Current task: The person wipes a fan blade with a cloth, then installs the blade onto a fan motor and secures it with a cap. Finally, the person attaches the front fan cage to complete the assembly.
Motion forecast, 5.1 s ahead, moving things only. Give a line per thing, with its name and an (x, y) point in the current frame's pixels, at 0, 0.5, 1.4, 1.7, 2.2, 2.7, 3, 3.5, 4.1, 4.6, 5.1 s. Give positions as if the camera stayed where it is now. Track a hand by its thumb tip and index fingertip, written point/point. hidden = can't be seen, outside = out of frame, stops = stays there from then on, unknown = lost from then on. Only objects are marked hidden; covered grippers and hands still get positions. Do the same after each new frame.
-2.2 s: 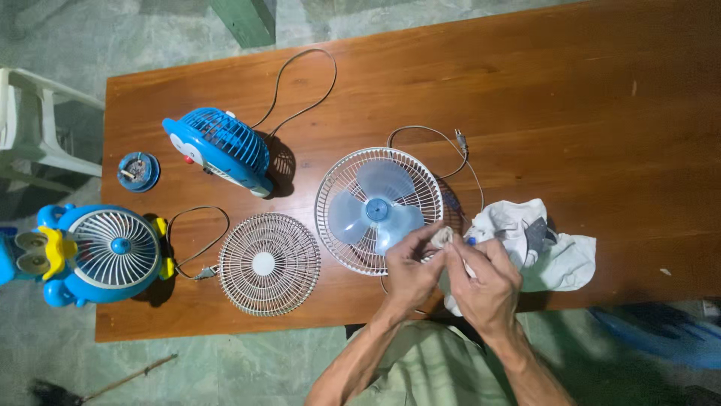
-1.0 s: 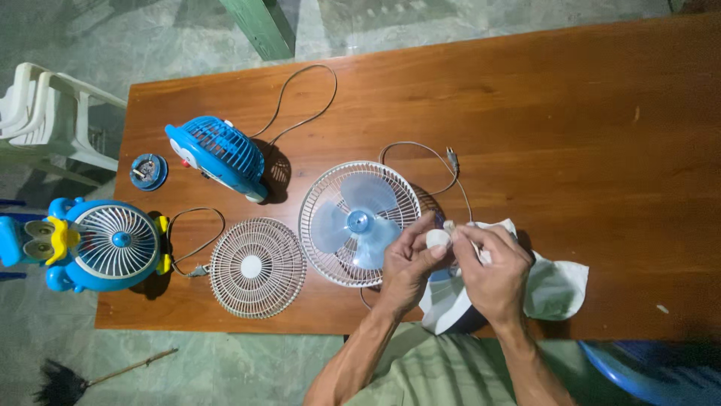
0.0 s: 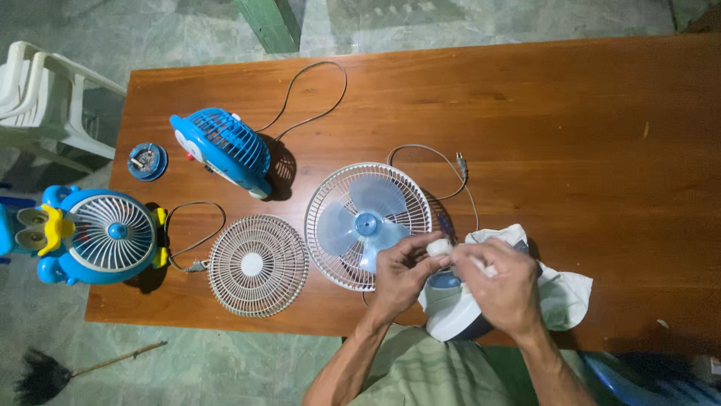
white cloth with blue print: (536, 277) (527, 275) (536, 276) (541, 280) (553, 283) (539, 283) (539, 278) (534, 275) (507, 281) (534, 278) (534, 268)
left hand: (442, 258)/(440, 236) (443, 258)/(439, 235) (450, 261)/(445, 240) (450, 260)/(443, 238) (456, 265)/(450, 239) (449, 265)/(449, 241) (447, 258)/(444, 237) (451, 263)/(447, 239) (449, 259)/(444, 238) (454, 263)/(451, 243) (447, 261)/(448, 242)
right hand: (461, 254)/(460, 245) (450, 254)/(452, 243) (454, 252)/(458, 245) (457, 248)/(459, 240) (475, 250)/(477, 242) (455, 257)/(459, 248) (461, 260)/(459, 251) (450, 255)/(451, 247) (482, 245)/(482, 238) (451, 255)/(451, 246) (451, 254)/(450, 245)

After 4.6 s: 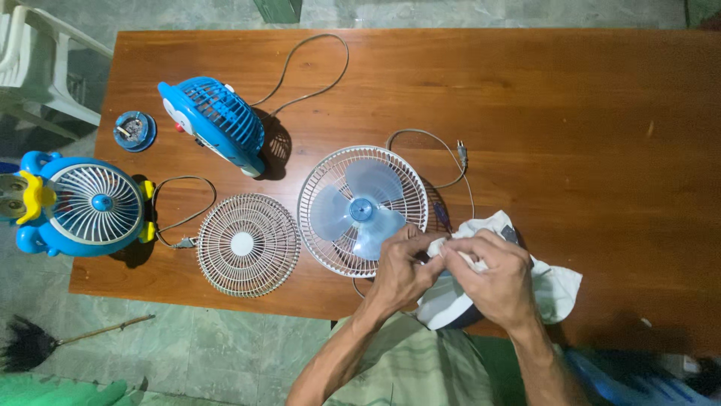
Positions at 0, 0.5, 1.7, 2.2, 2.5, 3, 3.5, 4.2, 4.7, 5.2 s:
small white blade cap: (436, 246) (439, 244) (444, 246) (444, 250) (445, 253) (452, 253) (376, 259) (430, 263) (438, 251) (457, 247)
white cloth with blue print: (533, 276) (535, 265) (514, 261) (526, 269) (530, 271) (522, 273) (510, 261) (521, 262) (517, 277) (495, 241)
left hand: (451, 256)/(449, 236) (444, 254)/(446, 235) (448, 267)/(447, 221) (447, 267)/(446, 233) (448, 270)/(447, 239) (443, 264)/(460, 250) (369, 238)/(380, 282) (423, 240)/(430, 283) (429, 234)/(448, 260) (455, 249)/(462, 240)
right hand: (449, 248)/(449, 239) (449, 248)/(448, 238) (463, 250)/(464, 239) (459, 253)/(461, 245) (458, 251)/(462, 245) (474, 237)/(474, 230) (523, 223)/(523, 224) (453, 260)/(458, 250) (477, 245)/(480, 238) (500, 222)/(512, 204)

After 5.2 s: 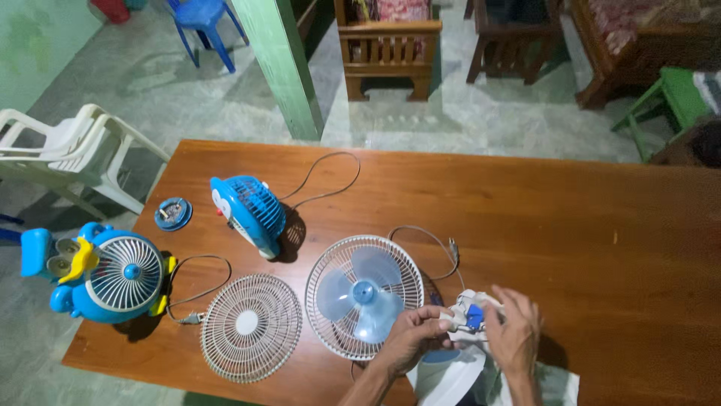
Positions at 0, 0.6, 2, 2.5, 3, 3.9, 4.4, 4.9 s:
small white blade cap: (446, 323) (438, 316) (369, 303) (350, 286) (342, 286) (340, 283) (338, 283) (345, 285)
white cloth with blue print: (484, 333) (505, 341) stops
left hand: (444, 323)/(451, 317) (444, 333)/(433, 307) (299, 314)/(294, 298) (305, 308)/(295, 285) (310, 308)/(303, 286) stops
right hand: (485, 304)/(494, 290) (457, 317)/(435, 307) (364, 310)/(373, 298) (345, 294)/(355, 278) (340, 293)/(345, 277) (333, 288)/(347, 277) (331, 291)/(345, 271) (338, 290)/(353, 272)

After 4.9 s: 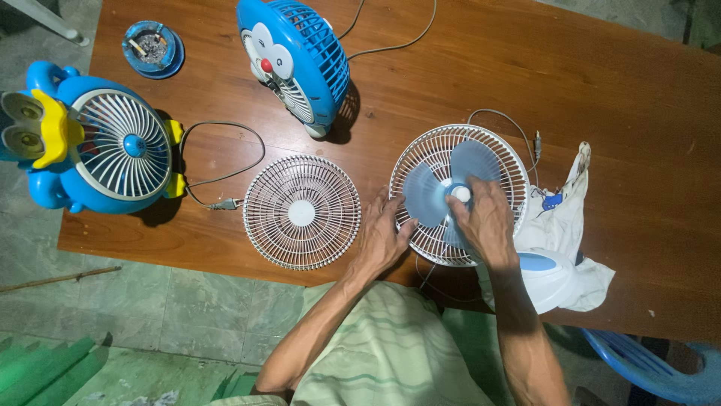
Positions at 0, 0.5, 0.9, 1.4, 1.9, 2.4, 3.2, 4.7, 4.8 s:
left hand: (414, 222)/(401, 196) (413, 223)/(400, 198) (412, 223)/(400, 198) (411, 222)/(398, 198) (411, 222)/(398, 198) (411, 222)/(398, 199) (412, 223)/(398, 200) (420, 226)/(400, 198) (429, 232)/(398, 197)

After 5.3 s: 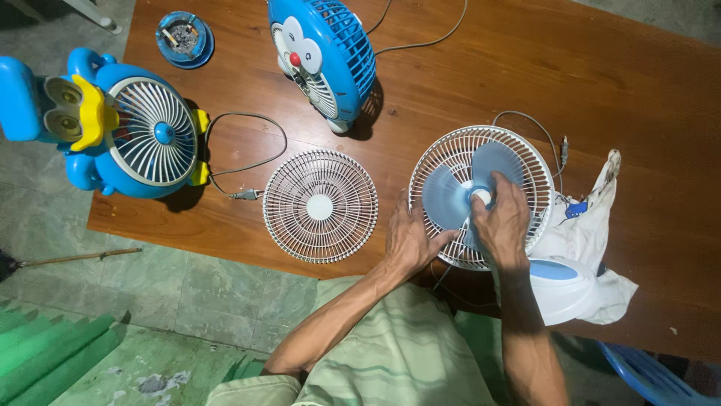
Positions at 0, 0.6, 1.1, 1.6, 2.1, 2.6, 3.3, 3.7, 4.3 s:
round white front fan grille: (320, 206) (320, 206) (320, 206) (320, 206) (320, 206) (320, 206) (319, 214) (318, 218) (311, 221)
left hand: (456, 237)/(415, 194) (451, 226)/(416, 189) (449, 224)/(417, 193) (448, 218)/(417, 195) (445, 210)/(415, 202) (445, 210)/(416, 201) (309, 216)/(288, 206) (288, 217)/(256, 218) (265, 228)/(251, 228)
right hand: (475, 199)/(497, 173) (475, 198)/(498, 178) (475, 198)/(491, 184) (474, 197)/(497, 183) (475, 199)/(493, 183) (475, 200)/(491, 186) (421, 248)/(421, 234) (365, 232)/(388, 208) (366, 239)/(379, 207)

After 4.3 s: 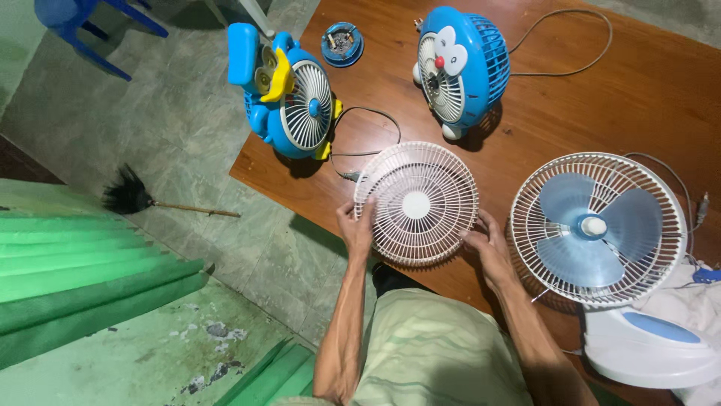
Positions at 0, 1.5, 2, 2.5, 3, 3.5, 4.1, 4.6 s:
white cloth with blue print: (694, 307) (694, 307) outside outside outside outside outside outside
round white front fan grille: (416, 204) outside outside outside outside outside outside outside
left hand: (371, 202)/(355, 202) (708, 338)/(688, 312) (701, 351)/(688, 338) outside outside outside outside outside
right hand: (462, 235)/(479, 212) outside outside outside outside outside outside outside

